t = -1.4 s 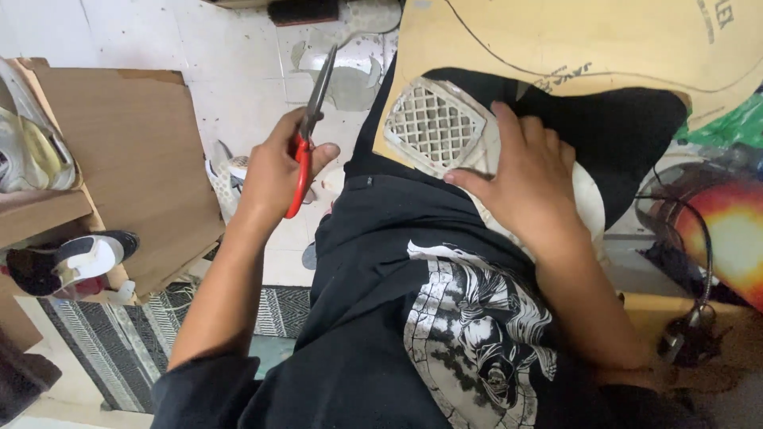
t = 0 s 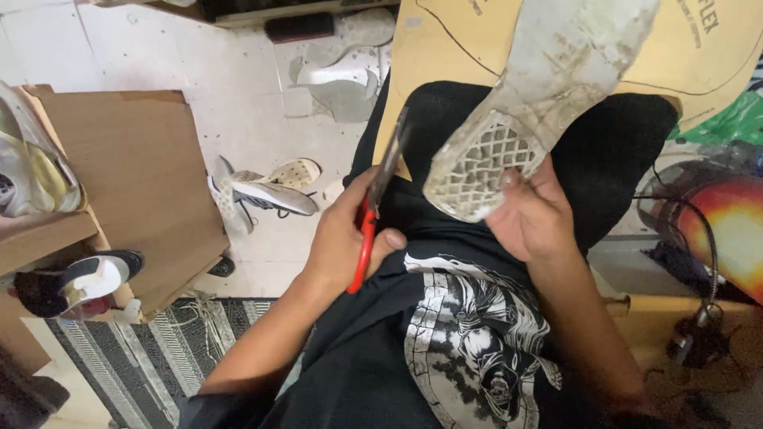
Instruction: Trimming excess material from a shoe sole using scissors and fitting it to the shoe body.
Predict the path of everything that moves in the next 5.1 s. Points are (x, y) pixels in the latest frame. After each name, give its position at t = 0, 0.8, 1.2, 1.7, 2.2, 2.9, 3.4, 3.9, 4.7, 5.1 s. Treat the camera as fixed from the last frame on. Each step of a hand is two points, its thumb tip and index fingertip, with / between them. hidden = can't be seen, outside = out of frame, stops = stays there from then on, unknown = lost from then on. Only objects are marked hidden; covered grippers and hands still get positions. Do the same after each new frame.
red-handled scissors: (373, 205) (387, 214) (388, 219) (393, 217) (391, 218) (395, 220) (396, 220) (395, 220) (393, 222) (383, 228)
white rubber shoe sole with lattice heel: (542, 89) (528, 99) (524, 102) (516, 108) (512, 114) (509, 125) (495, 126) (498, 127) (480, 138) (458, 142)
left hand: (414, 239)/(384, 170) (427, 252)/(400, 188) (428, 263)/(403, 199) (443, 256)/(412, 182) (440, 256)/(410, 209) (449, 254)/(415, 201) (453, 246)/(420, 177) (442, 243)/(412, 208) (440, 256)/(413, 214) (419, 260)/(390, 234)
right hand: (504, 179)/(520, 120) (498, 175)/(509, 119) (495, 178)/(511, 119) (489, 184)/(508, 123) (491, 186)/(510, 128) (478, 198)/(501, 133) (470, 202)/(482, 135) (466, 202)/(477, 131) (481, 208)/(464, 165) (486, 215)/(458, 175)

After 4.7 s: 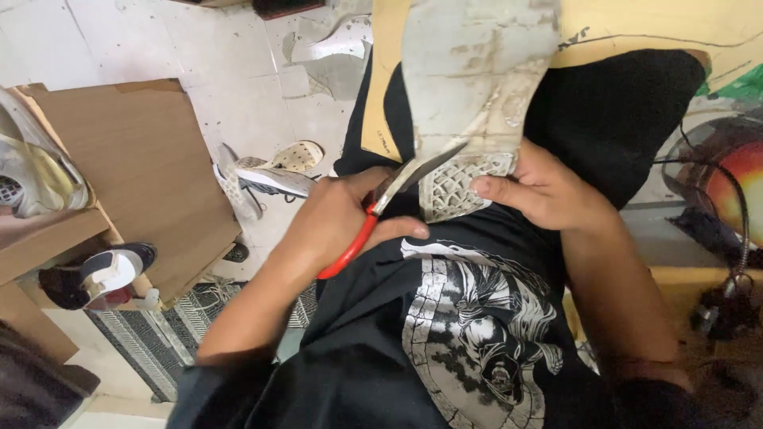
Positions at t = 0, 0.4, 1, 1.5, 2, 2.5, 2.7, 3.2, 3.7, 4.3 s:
red-handled scissors: (380, 203) (372, 208) (395, 205) (385, 214) (393, 214) (387, 216) (375, 218) (416, 223) (412, 213) (417, 211)
white rubber shoe sole with lattice heel: (475, 101) (449, 108) (447, 117) (444, 120) (427, 123) (424, 130) (418, 125) (438, 137) (429, 134) (425, 140)
left hand: (431, 238)/(403, 192) (410, 242)/(382, 215) (427, 257)/(407, 195) (421, 250)/(392, 217) (439, 257)/(421, 199) (425, 260)/(386, 232) (420, 260)/(388, 229) (468, 266)/(470, 188) (457, 251)/(424, 207) (456, 255)/(442, 196)
right hand: (478, 182)/(458, 134) (483, 190)/(451, 145) (457, 220)/(449, 205) (456, 220)/(450, 208) (455, 233)/(463, 232) (453, 232)/(465, 229) (474, 249)/(460, 208) (489, 242)/(480, 225) (487, 232)/(483, 223) (489, 235)/(491, 230)

